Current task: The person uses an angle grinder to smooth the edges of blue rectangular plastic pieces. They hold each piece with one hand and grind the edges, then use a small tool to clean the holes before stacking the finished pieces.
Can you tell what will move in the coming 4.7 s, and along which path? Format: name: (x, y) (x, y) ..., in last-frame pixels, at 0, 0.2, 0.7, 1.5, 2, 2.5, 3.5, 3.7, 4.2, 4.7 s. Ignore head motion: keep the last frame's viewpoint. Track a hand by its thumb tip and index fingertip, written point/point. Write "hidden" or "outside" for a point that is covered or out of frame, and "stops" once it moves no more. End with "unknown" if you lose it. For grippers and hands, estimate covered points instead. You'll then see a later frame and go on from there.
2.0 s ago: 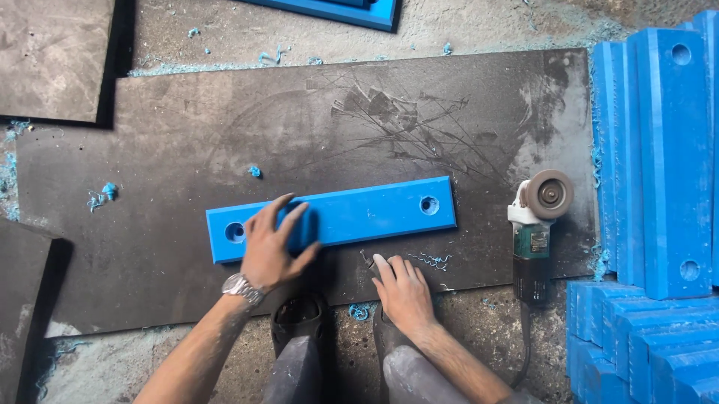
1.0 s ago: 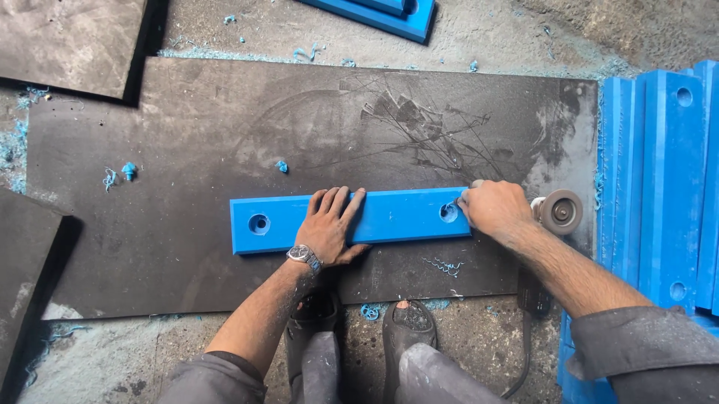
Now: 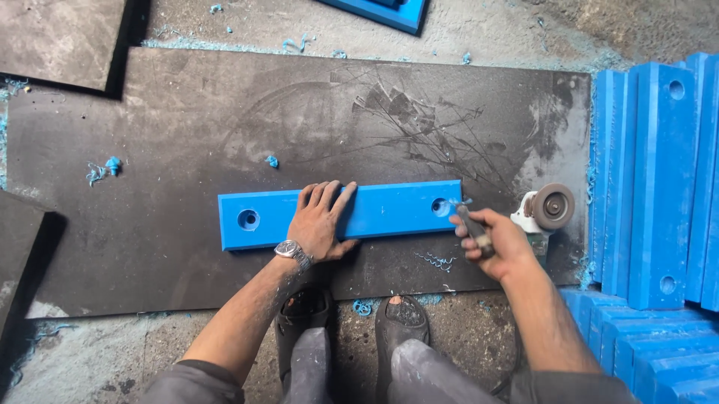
blue plastic piece with two holes: (340, 214) (361, 214) (378, 210) (363, 210) (346, 211) (346, 211) (377, 209) (378, 210) (389, 207) (387, 208)
small deburring tool: (475, 230) (467, 241) (397, 230) (301, 150) (346, 103) (386, 35) (317, 204) (330, 218) (367, 226) (407, 235)
left hand: (355, 241)/(352, 180) (374, 242)/(372, 183) (294, 253)/(271, 191) (289, 253)/(256, 194) (424, 343)/(433, 324) (430, 373)/(454, 357) (299, 255)/(270, 193) (300, 255)/(272, 193) (302, 252)/(277, 197) (305, 242)/(285, 205)
right hand: (471, 211)/(453, 218) (464, 223)/(449, 225) (386, 239)/(380, 221) (289, 160)/(286, 143) (336, 106)/(345, 97) (395, 22)/(374, 26) (310, 212)/(316, 204) (317, 229)/(326, 224) (285, 217)/(288, 211) (391, 242)/(409, 229)

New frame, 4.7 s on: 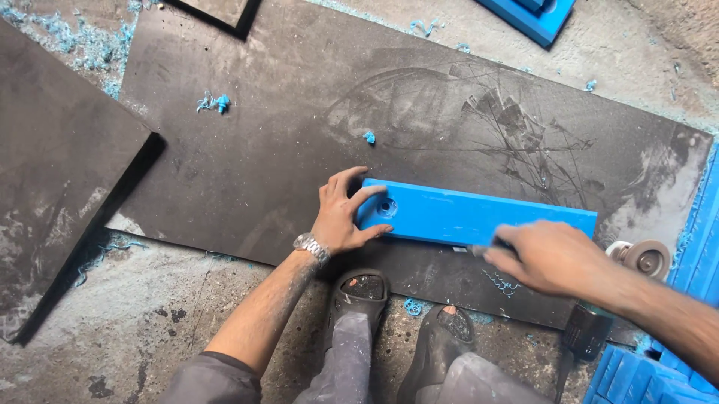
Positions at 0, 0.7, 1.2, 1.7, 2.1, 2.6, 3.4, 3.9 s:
blue plastic piece with two holes: (476, 220) (468, 221) (425, 226) (456, 231) outside outside stops
blue plastic piece with two holes: outside outside outside outside outside outside outside (712, 265)
small deburring tool: (490, 254) (464, 307) stops
left hand: (388, 230)/(380, 188) (396, 250)/(420, 197) (365, 243)/(364, 241) (382, 273)/(417, 217) (437, 292)/(438, 256) (450, 311)/(444, 284) (659, 346)/(655, 311) (486, 276)/(478, 249)
right hand: (484, 257)/(501, 249) (488, 284)/(494, 273) (490, 279)/(480, 277) (475, 242)/(463, 231) outside (490, 281)/(470, 272) (697, 314)/outside (668, 282)/outside

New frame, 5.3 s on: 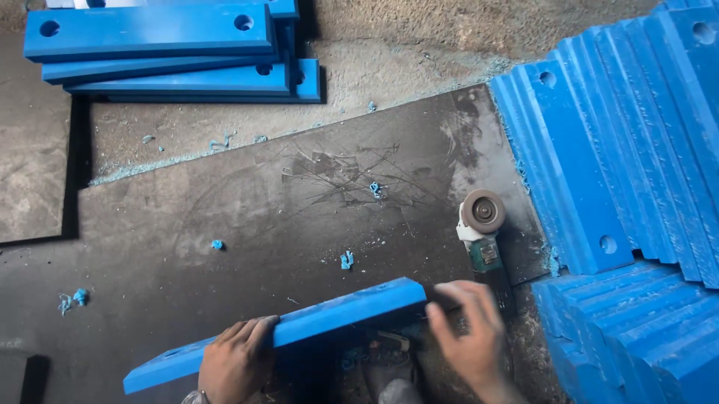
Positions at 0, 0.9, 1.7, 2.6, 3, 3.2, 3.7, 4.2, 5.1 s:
blue plastic piece with two holes: (279, 333) (295, 277) (300, 276) (298, 266) (293, 258) (296, 255) (295, 252) stops
angle grinder: (484, 249) (476, 291) (464, 288) (450, 291) (447, 288) (415, 279) (412, 260) (412, 261) (418, 267)
left hand: (270, 351)/(277, 313) (298, 293)/(294, 268) (276, 297)/(272, 279) (277, 286)/(270, 263) (279, 283)/(270, 247) (278, 279)/(273, 239) (278, 279)/(275, 233) stops
right hand: (429, 306)/(442, 283) (479, 311)/(468, 290) (464, 308)/(458, 289) (449, 318)/(440, 295) (443, 308)/(436, 293) (410, 297)/(402, 290) (408, 272)/(395, 274) (406, 275)/(392, 277) (410, 277)/(399, 278)

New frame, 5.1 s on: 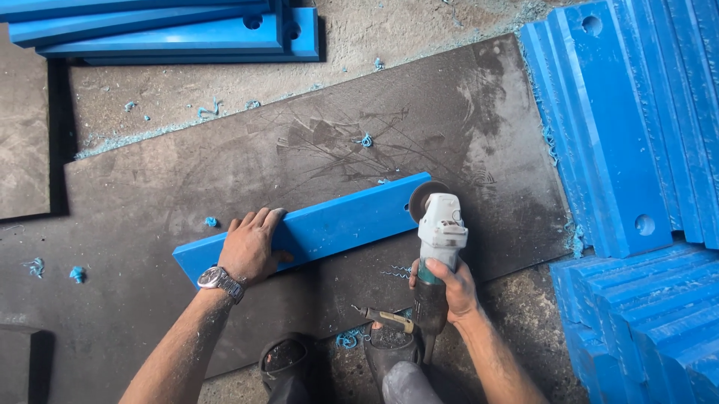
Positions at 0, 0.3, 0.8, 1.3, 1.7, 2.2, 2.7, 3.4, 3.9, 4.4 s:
blue plastic piece with two holes: (306, 231) (306, 235) (376, 220) (378, 223) stops
angle grinder: (438, 252) (443, 261) (506, 281) (473, 275) (388, 305) (362, 298) (289, 306) (441, 266) (323, 302) (404, 273)
left hand: (287, 260)/(281, 211) (288, 261)/(280, 211) (342, 240)/(347, 215) (252, 276)/(244, 252) (258, 280)/(246, 255) (257, 273)/(256, 246) stops
right hand: (430, 263)/(416, 261) (437, 275)/(420, 273) (507, 304)/(486, 279) (469, 297)/(459, 274) (390, 342)/(382, 307) (355, 332)/(354, 299) (288, 338)/(291, 307) (434, 280)/(428, 271) (320, 336)/(323, 306) (399, 295)/(396, 281)

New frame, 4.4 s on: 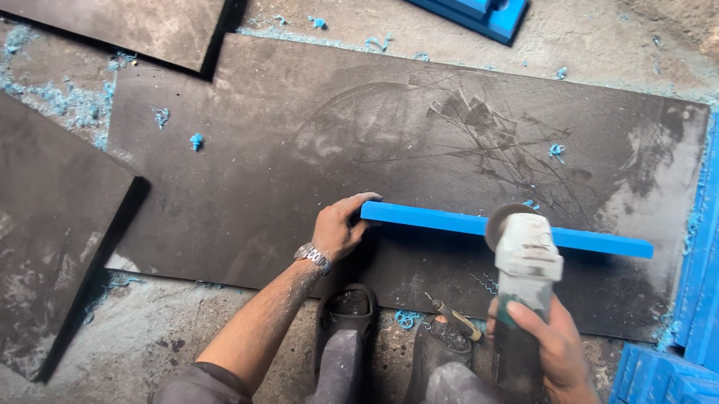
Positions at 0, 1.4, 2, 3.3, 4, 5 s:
blue plastic piece with two holes: (507, 229) (490, 232) (493, 224) (489, 239) (641, 260) outside
angle grinder: (524, 290) (563, 300) (536, 297) (634, 355) (675, 383) outside
left hand: (363, 220)/(375, 195) (363, 222)/(376, 196) (394, 221)/(408, 200) (376, 246)/(388, 217) (529, 316)/(624, 311) (684, 360)/outside
right hand: (515, 308)/(504, 292) (568, 305)/(542, 295) (546, 317)/(521, 296) (637, 372)/(607, 332) outside/(636, 354) outside

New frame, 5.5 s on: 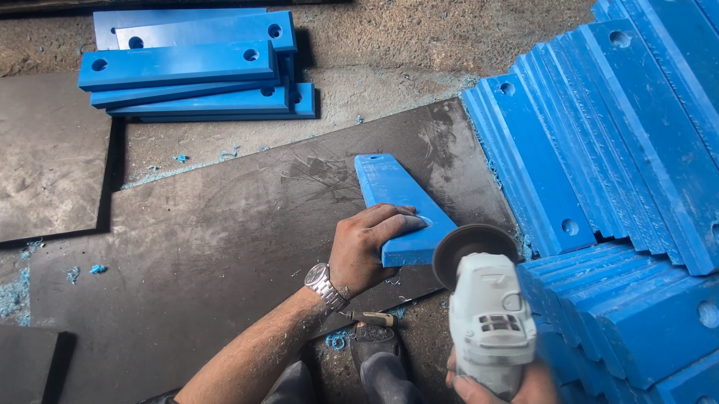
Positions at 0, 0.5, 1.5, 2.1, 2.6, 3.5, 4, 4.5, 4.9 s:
blue plastic piece with two holes: (402, 204) (407, 204) (408, 201) (413, 199) (414, 209) (321, 226) (287, 236) (281, 237) (278, 238)
angle grinder: (491, 328) (498, 321) (471, 318) (476, 327) (517, 347) hidden hidden (350, 362) (330, 356)
left hand: (407, 255)/(420, 221) (415, 250)/(430, 216) (423, 251)/(432, 215) (426, 251)/(434, 218) (431, 259)/(442, 229) (298, 276)/(293, 249) (250, 299)/(234, 272) (238, 309)/(222, 275) (235, 314)/(219, 278)
right hand: (461, 380)/(474, 327) (472, 379)/(478, 313) (458, 383)/(461, 325) (462, 387)/(466, 327) (516, 397)/(524, 326) unknown

